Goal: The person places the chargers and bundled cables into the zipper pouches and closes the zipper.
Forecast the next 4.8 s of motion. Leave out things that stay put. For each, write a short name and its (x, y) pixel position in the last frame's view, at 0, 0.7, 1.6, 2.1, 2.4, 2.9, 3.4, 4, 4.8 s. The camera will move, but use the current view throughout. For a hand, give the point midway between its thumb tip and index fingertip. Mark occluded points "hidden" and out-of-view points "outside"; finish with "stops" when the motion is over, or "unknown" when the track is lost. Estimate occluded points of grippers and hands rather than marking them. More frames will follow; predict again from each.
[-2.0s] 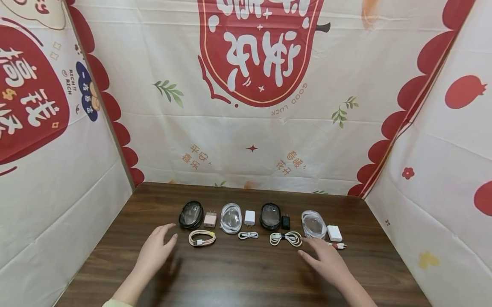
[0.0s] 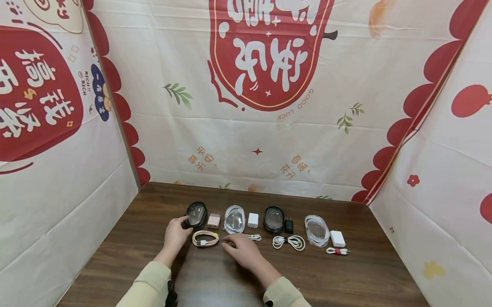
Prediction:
left hand: (198, 223) (201, 222) (193, 215) (193, 215) (193, 215) (188, 216) (185, 216) stops

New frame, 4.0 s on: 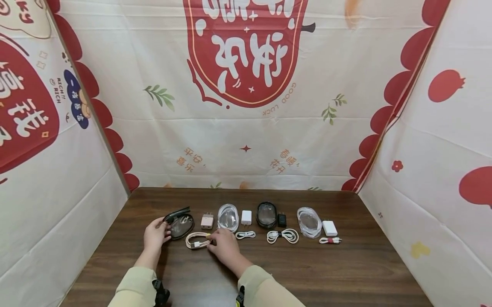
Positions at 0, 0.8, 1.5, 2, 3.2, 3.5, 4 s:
black oval zipper pouch with clear window: (179, 223) (181, 222) (183, 225) (187, 235) (193, 242) stops
left hand: (174, 220) (175, 222) (179, 225) (181, 230) (187, 235) stops

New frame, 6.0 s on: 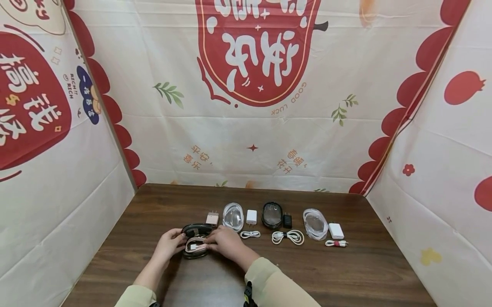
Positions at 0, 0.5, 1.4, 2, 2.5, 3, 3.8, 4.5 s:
right hand: (212, 245) (212, 246) (217, 245) (216, 245) (221, 228) (223, 221) (221, 222) (227, 218)

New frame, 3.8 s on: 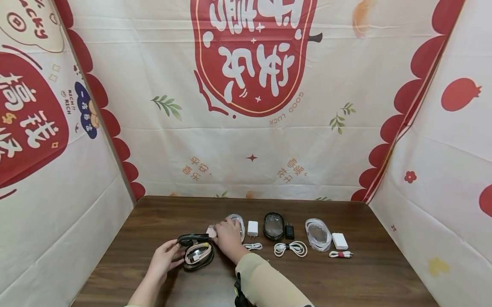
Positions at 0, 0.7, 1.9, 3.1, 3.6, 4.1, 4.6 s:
black oval zipper pouch with clear window: (197, 252) (198, 252) (202, 251) (203, 249) (204, 249) (208, 254) (205, 255)
coiled pink cable with yellow tie: (198, 253) (199, 254) (202, 258) (203, 262) (202, 261) (207, 260) hidden
pink wall charger: (212, 231) (218, 230) (211, 253) (206, 256) (206, 255) (207, 255) hidden
left hand: (189, 243) (190, 243) (199, 243) (202, 245) (203, 245) (203, 247) (203, 252)
right hand: (221, 233) (227, 230) (223, 254) (215, 258) (216, 256) (229, 245) (216, 247)

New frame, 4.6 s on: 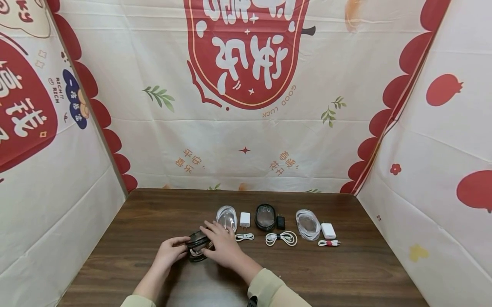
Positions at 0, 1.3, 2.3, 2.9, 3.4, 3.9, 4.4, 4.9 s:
black oval zipper pouch with clear window: (198, 246) (202, 246) (210, 251) (225, 253) (231, 255) (235, 255) stops
coiled pink cable with yellow tie: hidden hidden (211, 253) (227, 253) (233, 255) (237, 255) stops
pink wall charger: hidden (198, 245) (208, 248) (221, 249) (227, 250) (233, 251) hidden hidden
left hand: (196, 243) (198, 238) (205, 246) (219, 246) (227, 244) (240, 247) (242, 256) (241, 258)
right hand: (209, 238) (209, 254) (223, 257) (247, 255) (254, 257) (259, 251) (253, 247) (252, 252)

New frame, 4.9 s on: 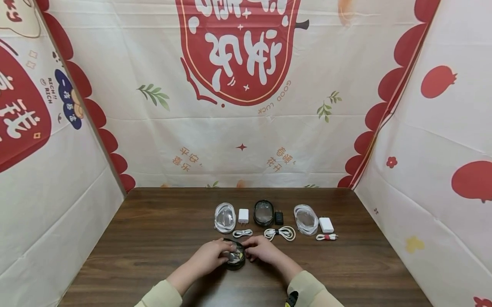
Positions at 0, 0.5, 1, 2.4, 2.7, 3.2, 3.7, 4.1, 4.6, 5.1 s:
coiled pink cable with yellow tie: (235, 255) (235, 254) (235, 255) (237, 255) (238, 256) (240, 255) (245, 250) stops
left hand: (240, 255) (240, 254) (241, 254) (241, 265) (241, 265) (242, 264) (247, 262) (250, 264) (251, 264) unknown
right hand: (251, 248) (251, 250) (253, 252) (254, 254) (255, 260) (257, 261) (263, 246) (264, 246) (266, 251) (261, 263)

